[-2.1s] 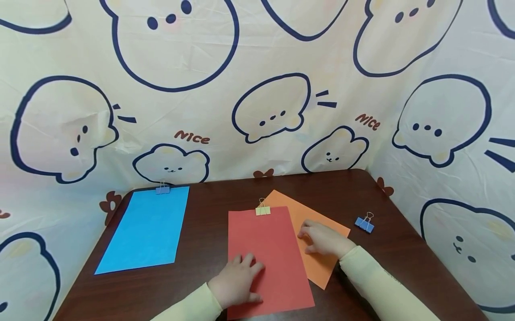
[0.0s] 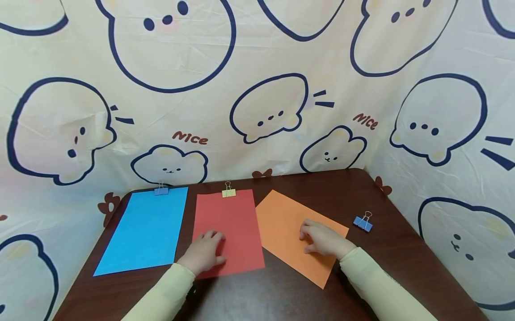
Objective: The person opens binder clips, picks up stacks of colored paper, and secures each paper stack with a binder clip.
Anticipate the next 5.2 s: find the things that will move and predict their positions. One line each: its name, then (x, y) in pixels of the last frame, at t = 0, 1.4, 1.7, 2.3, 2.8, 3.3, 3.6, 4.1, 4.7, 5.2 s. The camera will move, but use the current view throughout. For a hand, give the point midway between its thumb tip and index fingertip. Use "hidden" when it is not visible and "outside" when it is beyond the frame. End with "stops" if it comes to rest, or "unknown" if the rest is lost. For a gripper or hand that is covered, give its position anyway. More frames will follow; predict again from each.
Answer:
red paper stack with yellow binder clip: (227, 230) (213, 222) (212, 221) stops
left hand: (219, 250) (208, 239) (207, 238) (206, 237) (205, 237) (205, 237) (205, 237) (208, 237) (223, 241) (234, 252)

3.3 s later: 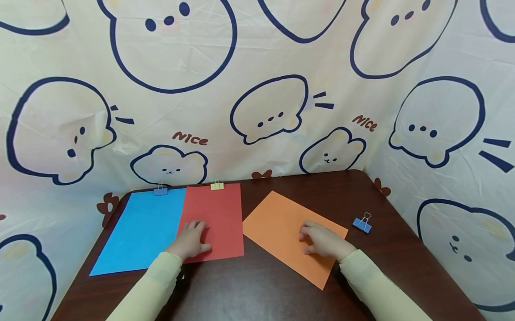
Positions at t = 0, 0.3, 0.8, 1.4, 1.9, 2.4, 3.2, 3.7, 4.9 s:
left hand: (204, 238) (205, 237) (207, 238) (222, 241) (234, 252) (234, 262) stops

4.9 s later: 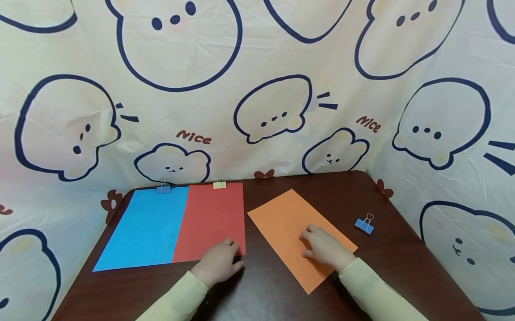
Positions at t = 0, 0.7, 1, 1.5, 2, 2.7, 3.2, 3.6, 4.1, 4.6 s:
left hand: (236, 260) (252, 254) (269, 258) (277, 264) stops
right hand: (296, 247) (296, 248) (296, 248) (296, 248) (297, 248) (339, 214) (360, 219) (365, 220) (367, 221) (360, 223)

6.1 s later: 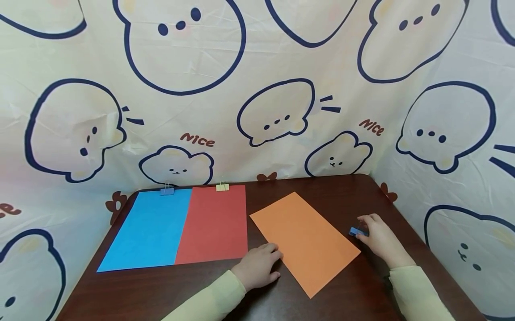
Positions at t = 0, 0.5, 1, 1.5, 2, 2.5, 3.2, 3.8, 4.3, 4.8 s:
blue binder clip: (356, 232) (353, 231) (347, 237) (345, 238) (343, 238) (340, 235) (335, 235) stops
right hand: (353, 229) (347, 231) (339, 236) (337, 233) (337, 234) (336, 234) (335, 231) (331, 234) stops

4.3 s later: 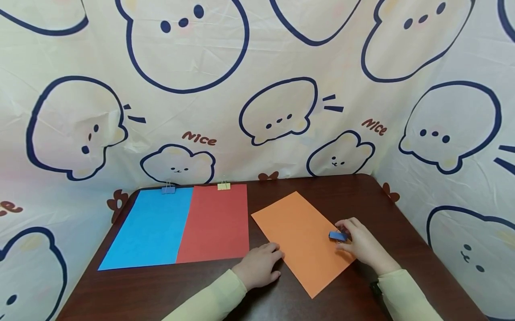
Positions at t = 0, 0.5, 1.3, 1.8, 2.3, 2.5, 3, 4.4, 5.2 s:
blue binder clip: (338, 236) (338, 236) (332, 230) (328, 230) (326, 231) (326, 231) (326, 233) (327, 237) (328, 239)
left hand: (278, 265) (278, 266) (278, 265) (278, 266) (278, 267) (278, 267) (278, 266) (254, 220) (252, 222)

